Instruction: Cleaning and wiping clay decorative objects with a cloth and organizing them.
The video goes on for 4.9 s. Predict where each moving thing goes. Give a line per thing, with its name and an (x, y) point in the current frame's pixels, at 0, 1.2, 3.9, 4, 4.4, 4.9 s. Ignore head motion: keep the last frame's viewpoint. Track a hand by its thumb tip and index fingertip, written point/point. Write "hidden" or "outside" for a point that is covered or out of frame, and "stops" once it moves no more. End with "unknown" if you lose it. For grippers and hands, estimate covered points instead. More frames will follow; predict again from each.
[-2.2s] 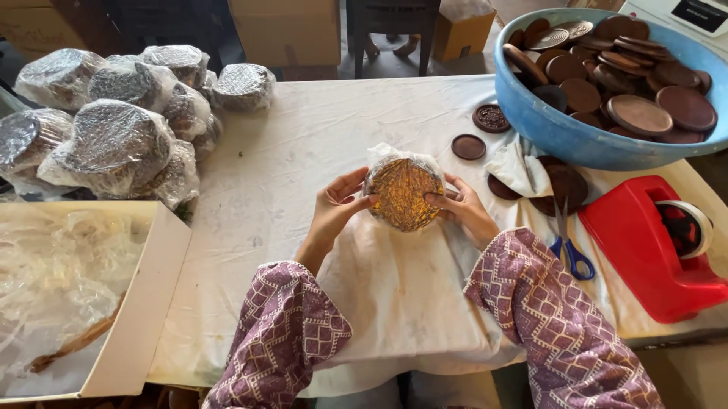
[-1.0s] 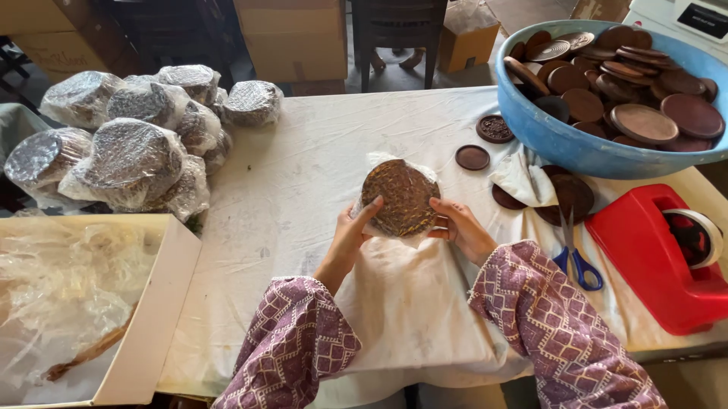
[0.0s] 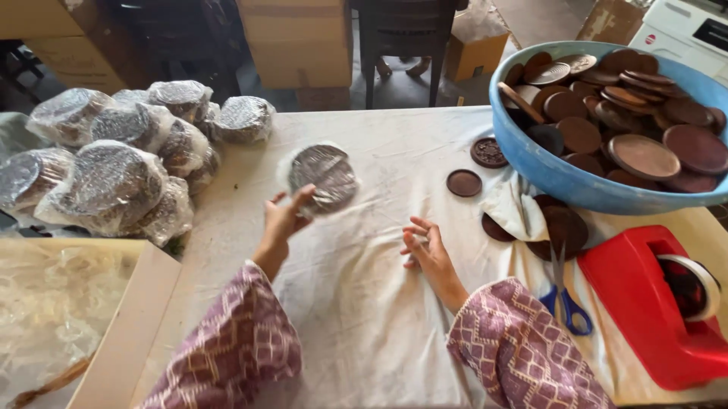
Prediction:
bubble-wrapped round coaster set: (321, 178) (239, 81) (210, 121) stops
stained white wiping cloth: (515, 210) (515, 210) (515, 210) (515, 210) (515, 210) (491, 202)
left hand: (309, 190)/(287, 193) (273, 115)/(237, 97) unknown
right hand: (410, 236)/(412, 219) (398, 246)/(403, 224) (341, 269)/(355, 222) (345, 262)/(356, 222) (429, 207)/(432, 190) (484, 196)/(480, 191)

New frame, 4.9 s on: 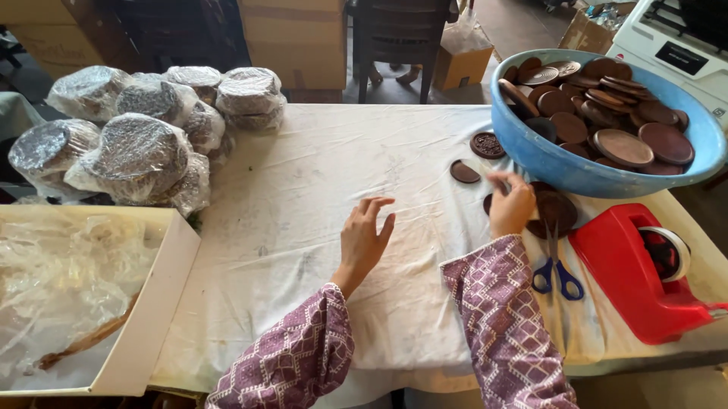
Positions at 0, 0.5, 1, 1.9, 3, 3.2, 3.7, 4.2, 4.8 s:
stained white wiping cloth: (498, 185) (394, 205) (383, 207) (393, 216) (397, 231) (395, 222) (394, 213) (398, 222) (398, 222)
left hand: (394, 214)/(390, 200) (383, 201)/(380, 200) (371, 192)/(350, 178) (378, 202)/(369, 200) (382, 210)/(378, 209) (366, 196)/(360, 201) (378, 201)/(382, 194) (396, 222)/(396, 218) (381, 209)/(379, 190)
right hand: (494, 179)/(491, 173) (422, 189)/(416, 171) (405, 205)/(411, 168) (407, 209)/(405, 183) (419, 216)/(408, 188) (421, 205)/(421, 187) (390, 214)/(399, 182) (412, 200)/(428, 170) (400, 217)/(393, 212)

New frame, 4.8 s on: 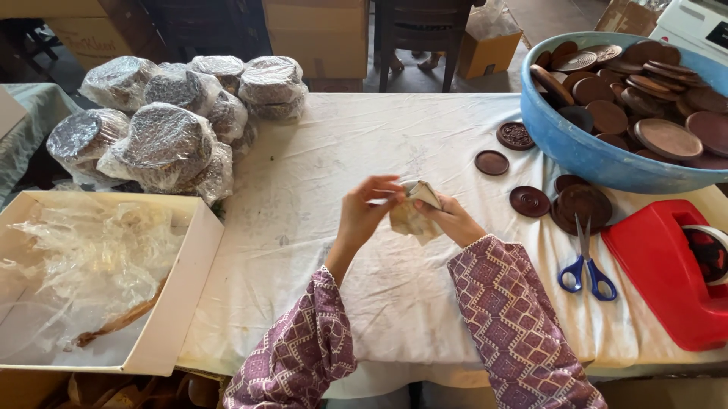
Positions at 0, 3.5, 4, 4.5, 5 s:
right hand: (418, 206)/(410, 201) (429, 196)/(422, 196) (430, 195)/(423, 195) (424, 196)/(416, 196) (439, 190)/(427, 194)

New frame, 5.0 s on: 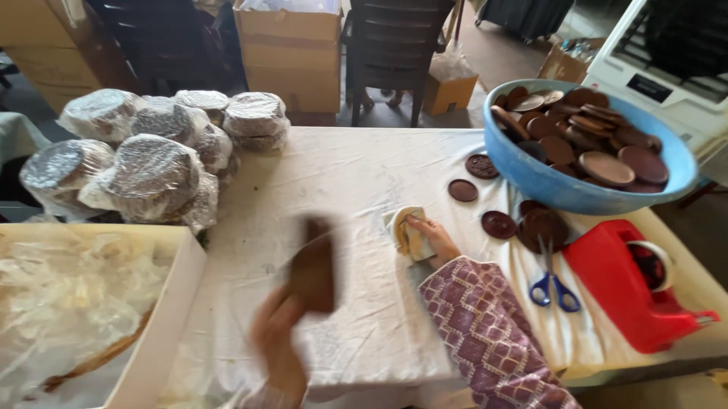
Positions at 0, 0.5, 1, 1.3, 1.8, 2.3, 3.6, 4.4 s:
stained white wiping cloth: (407, 233) (414, 225) (422, 216) (414, 213) (419, 213) (414, 210) (381, 231) (399, 225)
dark brown coaster holder: (315, 267) (414, 224) (405, 233) (397, 231) (400, 224) (399, 229) (388, 210) (383, 233)
left hand: (304, 293)/(313, 284) (405, 229)/(409, 221) (400, 228)/(403, 223) (391, 221)/(396, 219) (406, 238)/(392, 217) (404, 246)/(396, 236) (397, 249)/(393, 237) (400, 261)/(399, 250)
right hand: (417, 213)/(406, 217) (436, 203)/(411, 210) (430, 209)/(420, 206) (416, 219)/(411, 202) (414, 214)/(413, 193) (414, 215)/(411, 201) (386, 248)/(384, 217) (392, 230)/(398, 204)

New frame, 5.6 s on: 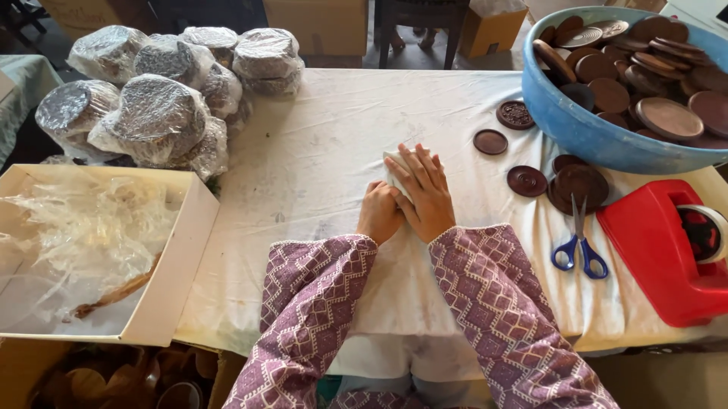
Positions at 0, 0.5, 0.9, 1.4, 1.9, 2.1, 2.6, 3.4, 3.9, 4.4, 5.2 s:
stained white wiping cloth: (394, 165) (415, 167) (400, 159) (405, 170) (436, 190) (406, 162) (436, 177) (429, 169) (434, 161) (400, 165) (428, 166)
dark brown coaster holder: hidden (403, 184) (402, 198) (398, 194) (419, 182) (403, 201) (419, 180) (418, 188) (424, 185) (403, 200) (413, 187)
left hand: (406, 204)/(407, 199) (411, 202)/(410, 199) (410, 201)/(409, 197) (406, 204)/(403, 201) (420, 202)/(414, 199) (409, 204)/(408, 199) (418, 203)/(412, 201) (420, 208)/(418, 200) (421, 206)/(418, 198) (411, 204)/(409, 200) (417, 206)/(415, 196)
right hand: (394, 186)/(393, 155) (416, 173)/(416, 151) (400, 179)/(398, 153) (403, 180)/(403, 151) (440, 163)/(431, 157) (404, 184)/(407, 155) (440, 162)/(428, 150) (441, 162)/(432, 150) (442, 161)/(431, 150) (401, 183)/(400, 154) (430, 165)/(425, 145)

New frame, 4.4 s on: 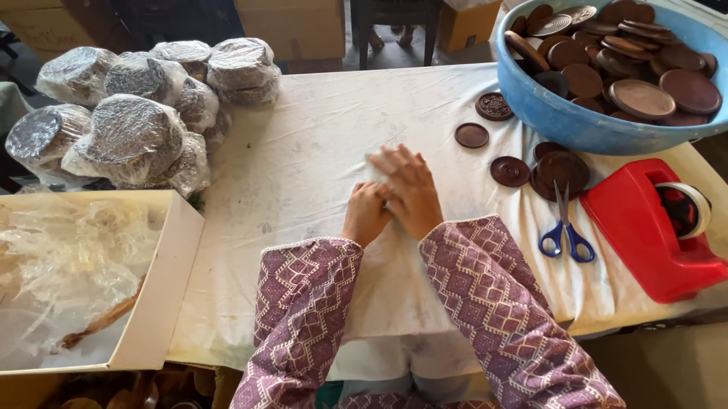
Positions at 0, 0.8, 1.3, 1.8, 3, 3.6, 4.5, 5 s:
stained white wiping cloth: (378, 167) (405, 166) (373, 169) (365, 191) (370, 168) (436, 171) (379, 174) (404, 160)
dark brown coaster holder: (384, 201) (394, 187) (401, 173) (408, 160) (366, 174) (414, 195) (379, 198) (394, 193)
left hand: (393, 204)/(390, 201) (399, 205)/(396, 196) (393, 205)/(393, 199) (395, 206)/(394, 198) (341, 168)/(378, 162) (422, 221)/(407, 166) (397, 204)/(381, 180) (408, 202)/(387, 185)
right hand: (380, 185)/(376, 156) (407, 165)/(401, 145) (377, 185)/(370, 161) (372, 197)/(363, 176) (378, 189)/(374, 156) (449, 153)/(436, 161) (378, 184)/(381, 153) (410, 166)/(402, 149)

